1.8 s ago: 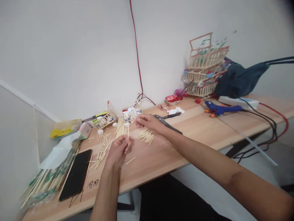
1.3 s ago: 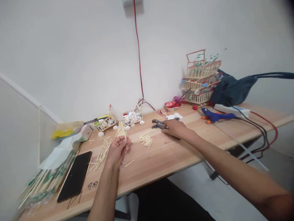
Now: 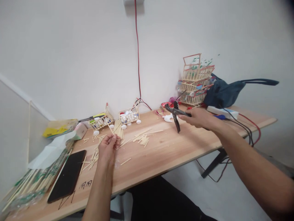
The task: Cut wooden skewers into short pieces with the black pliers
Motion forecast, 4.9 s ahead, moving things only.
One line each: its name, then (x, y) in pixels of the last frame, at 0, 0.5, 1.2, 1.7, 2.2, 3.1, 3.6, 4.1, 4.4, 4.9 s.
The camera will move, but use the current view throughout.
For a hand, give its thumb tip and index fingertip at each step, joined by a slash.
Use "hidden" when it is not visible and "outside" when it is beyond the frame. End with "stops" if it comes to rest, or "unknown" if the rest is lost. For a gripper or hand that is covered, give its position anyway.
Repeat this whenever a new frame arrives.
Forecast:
black pliers: (176, 114) (169, 115) (149, 121) (154, 111) (161, 107) (158, 109) (157, 110) (158, 109) (157, 108) (151, 116)
long wooden skewer piece: (112, 131) (115, 132) (128, 133) (127, 143) (114, 139) (150, 118) (150, 120) (151, 119) (152, 120) (150, 128)
short wooden stick: (126, 161) (126, 161) (126, 161) (126, 161) (126, 161) (126, 161) (140, 142) hidden hidden hidden
small bunch of short skewer pieces: hidden hidden hidden hidden hidden hidden hidden hidden (144, 140) (145, 133)
left hand: (119, 136)/(116, 137) (119, 138)/(117, 138) (123, 141)/(123, 142) (122, 146)/(123, 148) (114, 148)/(112, 150) (126, 161)/(125, 162) (142, 143)/(139, 145) (147, 144)/(147, 147) (146, 140)/(146, 144) (150, 132)/(147, 135)
right hand: (180, 117)/(187, 123) (169, 123)/(171, 128) (156, 128)/(155, 129) (149, 115)/(152, 119) (153, 111)/(155, 114) (148, 114)/(151, 117) (148, 116)/(151, 118) (148, 117)/(152, 119) (148, 116)/(149, 119) (144, 127)/(148, 129)

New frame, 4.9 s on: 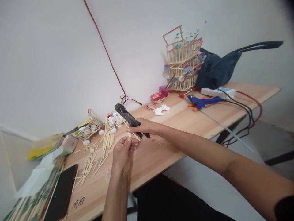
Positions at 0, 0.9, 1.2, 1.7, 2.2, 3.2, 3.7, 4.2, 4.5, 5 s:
black pliers: (130, 119) (130, 119) (132, 116) (132, 117) (141, 116) (120, 141) (118, 150) (125, 131) (122, 139) (118, 141)
long wooden skewer piece: (133, 132) (134, 134) (134, 132) (133, 133) (139, 131) (149, 127) stops
small bunch of short skewer pieces: (129, 139) (128, 136) (128, 136) (122, 137) (120, 139) (125, 147) (123, 151) (121, 155) (115, 155) (119, 149)
left hand: (134, 137)/(132, 139) (133, 140)/(132, 138) (134, 140)/(133, 138) (127, 141)/(126, 139) (125, 142)/(123, 141) (131, 151)/(132, 151) (129, 154)/(131, 152) (123, 154)/(125, 154) (116, 154)/(119, 153) (118, 146)/(117, 147)
right hand: (127, 132)/(133, 132) (127, 130)/(133, 131) (127, 127)/(131, 128) (129, 128)/(132, 129) (155, 124)/(151, 120) (126, 148)/(129, 145) (125, 154)/(129, 151) (124, 140)/(134, 144) (124, 150)/(129, 151) (123, 152)/(121, 142)

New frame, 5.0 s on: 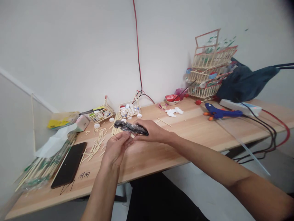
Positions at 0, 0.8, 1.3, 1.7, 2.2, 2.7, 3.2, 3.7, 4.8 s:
black pliers: (131, 128) (133, 131) (134, 133) (134, 133) (136, 123) (140, 119) (142, 118) (141, 118) (136, 120)
small bunch of short skewer pieces: (131, 136) (127, 141) (125, 140) (124, 140) (130, 140) (140, 135) stops
left hand: (131, 133)/(130, 134) (128, 139)/(129, 142) (128, 140)/(129, 139) (127, 140)/(128, 139) (132, 138)/(133, 139) (140, 134)/(143, 138) (142, 139)/(137, 136) (140, 139)/(136, 137) (141, 136)/(141, 138)
right hand: (134, 140)/(134, 131) (136, 138)/(141, 143) (138, 140)/(144, 142) (138, 141)/(145, 141) (136, 134)/(139, 135) (139, 130)/(142, 130) (139, 129)/(143, 131) (139, 129)/(142, 130) (138, 130)/(140, 130)

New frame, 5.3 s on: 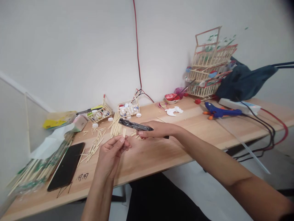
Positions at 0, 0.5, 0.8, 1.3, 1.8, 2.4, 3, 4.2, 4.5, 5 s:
black pliers: (136, 126) (135, 130) (135, 130) (134, 131) (133, 132) (127, 141) (118, 155) (122, 149) stops
small bunch of short skewer pieces: (124, 133) (126, 134) (126, 133) (124, 134) (124, 135) (118, 147) (106, 164) (113, 152) (112, 153) (112, 155)
left hand: (125, 139)/(126, 138) (127, 139)/(129, 139) (127, 139)/(128, 139) (124, 140)/(126, 141) (124, 140)/(126, 141) (119, 151)/(121, 152) (108, 168)/(111, 168) (112, 158)/(115, 154) stops
right hand: (139, 135)/(141, 137) (138, 140)/(143, 140) (138, 141)/(143, 139) (137, 141)/(146, 139) (136, 140)/(144, 136) (131, 150)/(138, 142) (122, 164)/(131, 153) (121, 159)/(136, 157) stops

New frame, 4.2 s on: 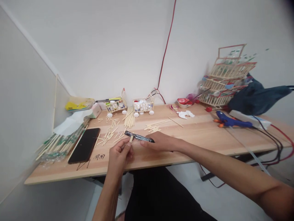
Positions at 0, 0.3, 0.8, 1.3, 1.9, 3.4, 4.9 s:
black pliers: (140, 138) (139, 138) (139, 139) (139, 140) (136, 134) (171, 96) (183, 99)
small bunch of short skewer pieces: (131, 139) (131, 139) (130, 141) (130, 143) (127, 142) (157, 130) hidden
left hand: (131, 143)/(132, 141) (130, 143)/(130, 141) (131, 144)/(131, 142) (132, 146)/(132, 144) (129, 147)/(129, 143) (144, 130)/(143, 131) (124, 133)/(122, 131)
right hand: (140, 145)/(150, 148) (140, 143)/(151, 148) (139, 145)/(150, 148) (141, 147)/(149, 146) (136, 142)/(148, 144) (164, 100)/(166, 104) (175, 99)/(174, 102)

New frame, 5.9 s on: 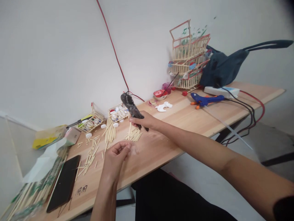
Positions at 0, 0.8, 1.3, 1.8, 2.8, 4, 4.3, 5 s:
black pliers: (133, 110) (141, 103) (141, 103) (144, 101) (146, 99) (132, 115) (132, 114) (130, 116)
medium wooden skewer piece: (130, 130) (133, 120) (134, 118) (136, 115) (137, 112) (135, 134) (134, 133) (130, 129)
clear plastic wrapper scrap: (134, 149) (111, 169) hidden hidden hidden hidden hidden hidden
left hand: (131, 145)/(130, 146) (107, 166)/(109, 174) unknown
right hand: (129, 120)/(132, 122) (134, 110)/(136, 113) (135, 110)/(138, 112) (137, 106)/(140, 109) (138, 103)/(141, 107) (131, 125)/(136, 127) (130, 125)/(134, 126) (128, 127)/(133, 128)

